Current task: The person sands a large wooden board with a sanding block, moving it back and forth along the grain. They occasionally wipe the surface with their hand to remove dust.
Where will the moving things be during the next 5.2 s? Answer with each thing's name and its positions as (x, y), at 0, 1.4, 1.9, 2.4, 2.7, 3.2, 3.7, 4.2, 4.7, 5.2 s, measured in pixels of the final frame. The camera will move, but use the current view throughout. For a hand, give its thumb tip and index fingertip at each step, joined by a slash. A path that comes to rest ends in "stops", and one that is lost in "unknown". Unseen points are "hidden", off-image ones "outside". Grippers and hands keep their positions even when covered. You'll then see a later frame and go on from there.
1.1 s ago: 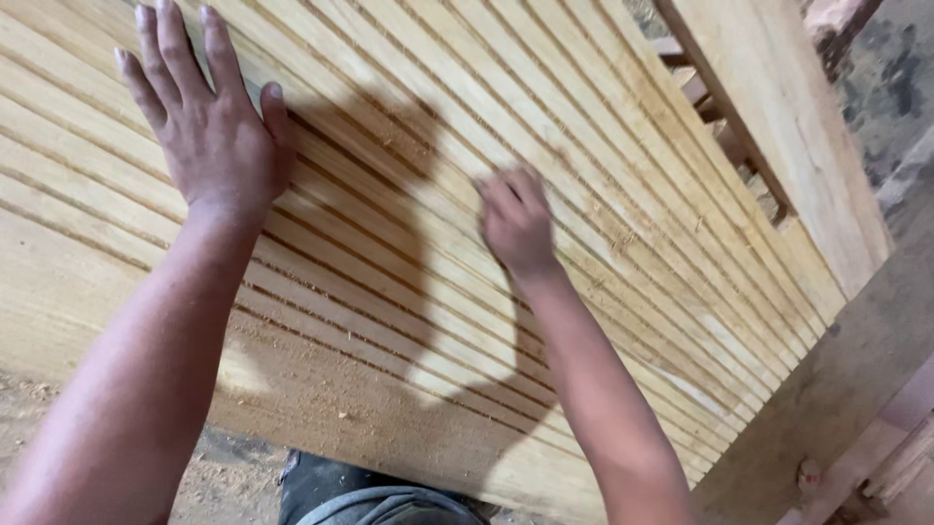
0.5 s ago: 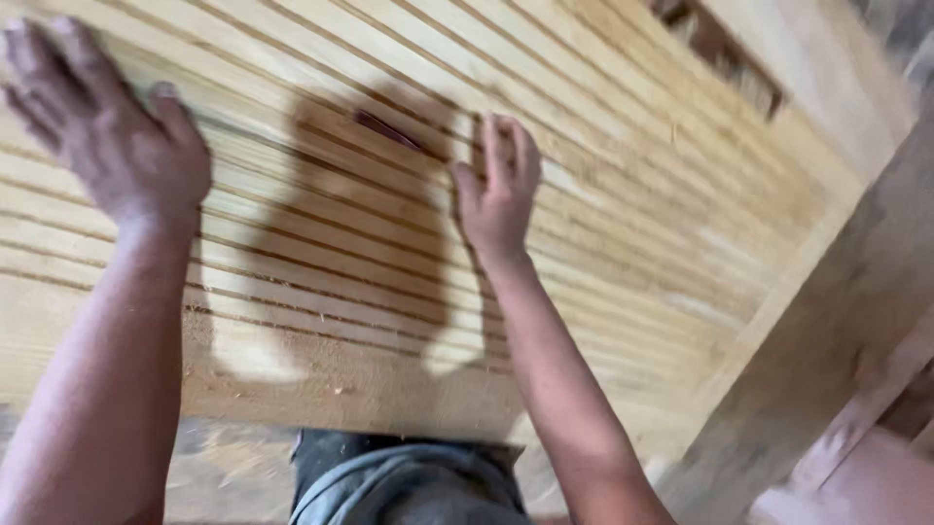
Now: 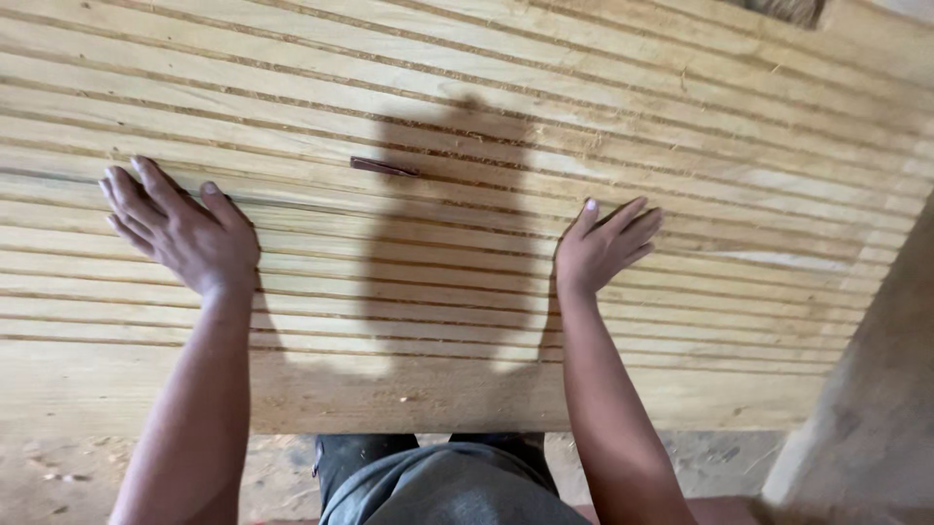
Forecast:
small folded dark red sandpaper: (382, 166) (368, 222) (376, 217) (381, 208) (468, 214) (509, 219) (537, 221) (567, 220) (525, 223) (539, 217)
left hand: (211, 184)/(135, 160) (380, 219)/(391, 214) (398, 212)/(419, 211) (404, 205)/(421, 206) (469, 218)/(500, 211) (507, 221)/(530, 211) (534, 220)/(558, 210) (584, 229)/(600, 213) (548, 226)/(562, 222) (580, 233)/(591, 236)
right hand: (600, 205)/(657, 202) (582, 221)/(625, 212) (577, 218)/(618, 211) (576, 219)/(616, 213) (574, 219)/(613, 210) (580, 222)/(613, 210) (587, 223)/(611, 210) (596, 229)/(617, 214) (611, 245)/(634, 232) (652, 303)/(664, 293)

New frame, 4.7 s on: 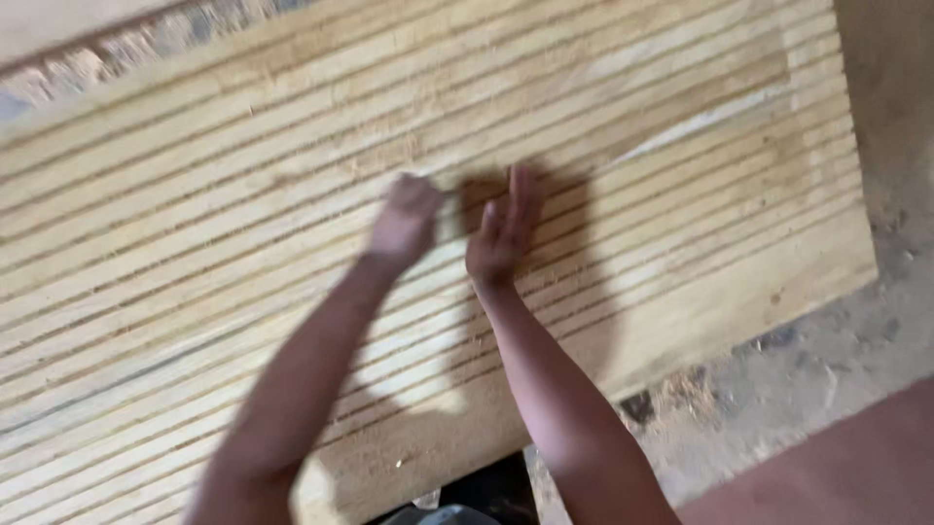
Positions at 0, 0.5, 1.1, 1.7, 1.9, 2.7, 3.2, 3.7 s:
small folded dark red sandpaper: (441, 197) (462, 184) (519, 176) (430, 202) (537, 162) (533, 144) (408, 204) (346, 219)
left hand: (428, 203)/(438, 191) (456, 195)/(466, 192) (510, 178)/(536, 163) (424, 209)/(434, 204) (531, 174)/(543, 150) (535, 167)/(549, 142) (402, 217)/(419, 201) (274, 252)/(225, 246)
right hand: (491, 190)/(516, 158) (612, 214)/(623, 195) (611, 208)/(623, 191) (618, 210)/(631, 191) (626, 209)/(635, 192) (643, 203)/(654, 184) (643, 205)/(655, 188) (348, 227)/(336, 203)

